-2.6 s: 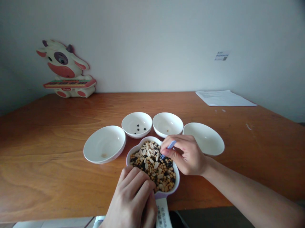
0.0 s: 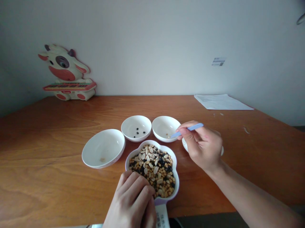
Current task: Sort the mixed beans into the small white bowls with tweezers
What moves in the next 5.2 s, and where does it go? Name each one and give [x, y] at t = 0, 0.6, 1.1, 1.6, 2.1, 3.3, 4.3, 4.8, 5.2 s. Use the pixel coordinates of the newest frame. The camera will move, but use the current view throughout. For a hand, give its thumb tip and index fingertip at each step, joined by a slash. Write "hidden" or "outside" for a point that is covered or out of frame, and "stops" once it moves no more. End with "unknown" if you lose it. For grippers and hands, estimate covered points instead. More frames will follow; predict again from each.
light blue plastic tweezers: [187, 130] [185, 130] [166, 151] [161, 157] [160, 159] [180, 129] [162, 160] stops
yellow soybean: [170, 137] [169, 133] [167, 130] stops
yellow soybean: hidden hidden hidden hidden [146, 164] [169, 133] stops
right hand: [181, 130]/[178, 132] [177, 133]/[174, 135] [160, 151]/[159, 157] [155, 160]/[154, 160] [155, 159]/[152, 160] [177, 129]/[173, 130] [157, 161]/[152, 162] stops

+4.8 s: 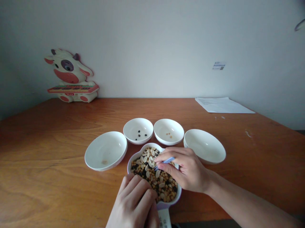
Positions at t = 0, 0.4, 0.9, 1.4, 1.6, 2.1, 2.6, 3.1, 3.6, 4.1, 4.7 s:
light blue plastic tweezers: [165, 163] [164, 163] [164, 163] [183, 137] [180, 142] [174, 148] [173, 149] [185, 133] [165, 157] [164, 165] [160, 164]
yellow soybean: hidden hidden hidden hidden hidden hidden hidden [174, 138] [164, 133] stops
right hand: [160, 164]/[154, 165] [159, 164]/[154, 165] [159, 165]/[155, 165] [178, 138]/[175, 137] [177, 141]/[173, 141] [171, 148]/[167, 152] [170, 149]/[166, 153] [181, 132]/[178, 134] [162, 157]/[160, 160] [159, 165]/[155, 167] [156, 166]/[151, 165]

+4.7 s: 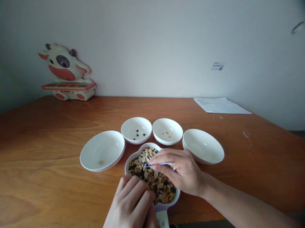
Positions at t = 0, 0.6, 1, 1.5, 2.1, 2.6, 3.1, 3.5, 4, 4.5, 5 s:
light blue plastic tweezers: [159, 165] [158, 163] [158, 163] [158, 162] [164, 160] [182, 131] [170, 170] [172, 172] [163, 170] [168, 169] [167, 166]
yellow soybean: hidden hidden hidden hidden [150, 163] [171, 132] [165, 131] stops
right hand: [154, 167]/[149, 166] [154, 166]/[149, 164] [154, 167]/[148, 165] [154, 165]/[150, 163] [160, 160]/[155, 160] [179, 131]/[175, 130] [164, 173]/[160, 177] [164, 173]/[161, 177] [158, 172]/[153, 174] [164, 171]/[161, 174] [162, 168]/[159, 172]

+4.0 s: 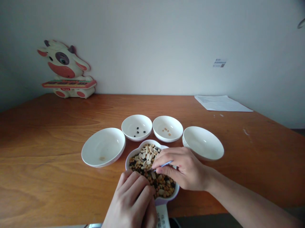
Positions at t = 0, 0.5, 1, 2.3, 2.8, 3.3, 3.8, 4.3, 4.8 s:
light blue plastic tweezers: [163, 166] [168, 165] [167, 162] [181, 141] [184, 141] [171, 163] [169, 164] [169, 164] [171, 160]
left hand: [147, 193]/[152, 205] [148, 193]/[154, 204] [148, 195]/[153, 206] [146, 193]/[153, 202] [147, 193]/[154, 201] [146, 193]/[153, 202] [147, 192]/[154, 202] [148, 193]/[154, 204] [157, 195]/[162, 202]
right hand: [158, 168]/[153, 170] [164, 167]/[161, 170] [162, 164]/[159, 168] [177, 141]/[172, 142] [179, 141]/[175, 142] [167, 165]/[163, 169] [164, 167]/[161, 171] [163, 167]/[161, 170] [166, 160]/[163, 165]

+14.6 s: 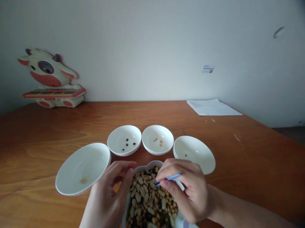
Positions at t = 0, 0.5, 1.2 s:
light blue plastic tweezers: [168, 180] [163, 178] [162, 182]
left hand: [137, 172]/[136, 169] [136, 180]/[137, 173] [137, 179]/[133, 166]
right hand: [165, 183]/[157, 186] [160, 180]/[155, 188] [160, 187]/[156, 194]

